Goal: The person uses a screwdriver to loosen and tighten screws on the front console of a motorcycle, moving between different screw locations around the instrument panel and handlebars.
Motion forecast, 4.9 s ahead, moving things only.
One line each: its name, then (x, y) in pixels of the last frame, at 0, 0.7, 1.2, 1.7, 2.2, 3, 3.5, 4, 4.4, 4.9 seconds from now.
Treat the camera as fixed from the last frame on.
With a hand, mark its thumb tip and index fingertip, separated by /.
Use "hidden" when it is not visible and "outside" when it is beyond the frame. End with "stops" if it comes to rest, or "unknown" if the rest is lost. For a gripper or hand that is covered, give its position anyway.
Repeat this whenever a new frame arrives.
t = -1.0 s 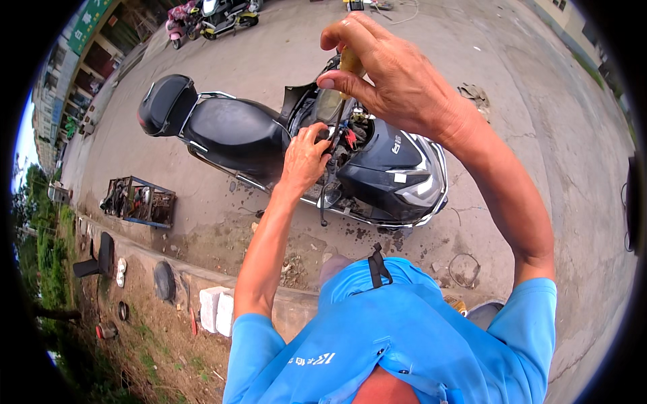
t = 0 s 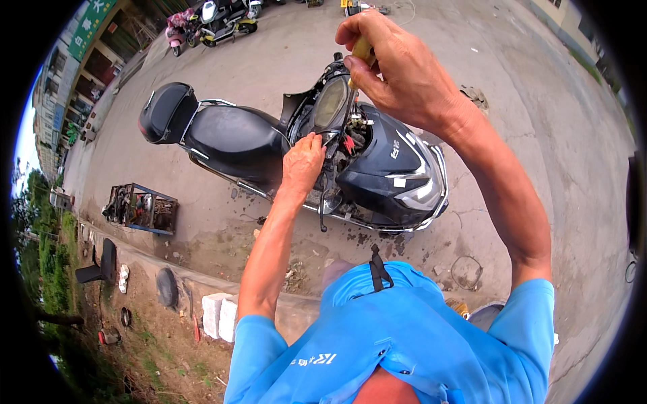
yellow-handled screwdriver: (352, 84) (343, 83) (339, 83) (343, 64) (348, 74) (334, 77) (348, 77) (348, 78) (339, 77) (336, 84)
right hand: (352, 59)/(348, 39) (343, 59)/(342, 41) (337, 58)/(335, 41) (331, 59)/(339, 43) (341, 40)/(349, 33) (338, 65)/(353, 56) (338, 47)/(355, 41) (345, 55)/(359, 46) (314, 49)/(331, 44) (325, 64)/(335, 47)

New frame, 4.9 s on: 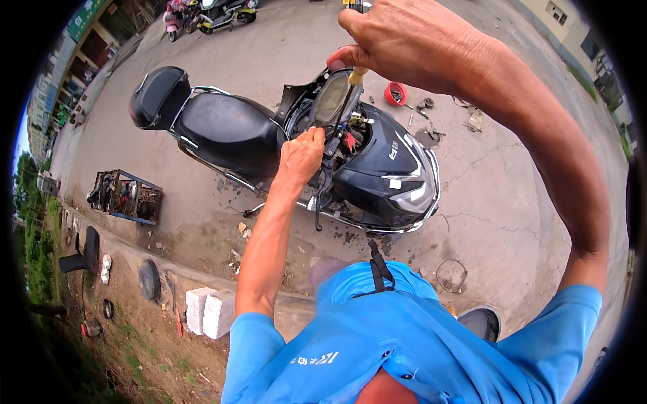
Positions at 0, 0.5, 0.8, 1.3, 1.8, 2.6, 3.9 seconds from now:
yellow-handled screwdriver: (356, 78) (357, 84) (366, 82) (372, 88) (391, 79) (386, 78) (375, 133)
left hand: (320, 139)/(318, 132) (323, 138)/(319, 132) (322, 138)/(319, 132) (323, 139)/(320, 132) (323, 141)/(320, 131) (340, 164)/(323, 148) (335, 159)/(324, 149)
right hand: (348, 55)/(358, 38) (369, 66)/(376, 51) (364, 62)/(379, 47) (384, 75)/(380, 56) (398, 53)/(398, 42) (387, 52)/(393, 45) (358, 130)/(363, 121)

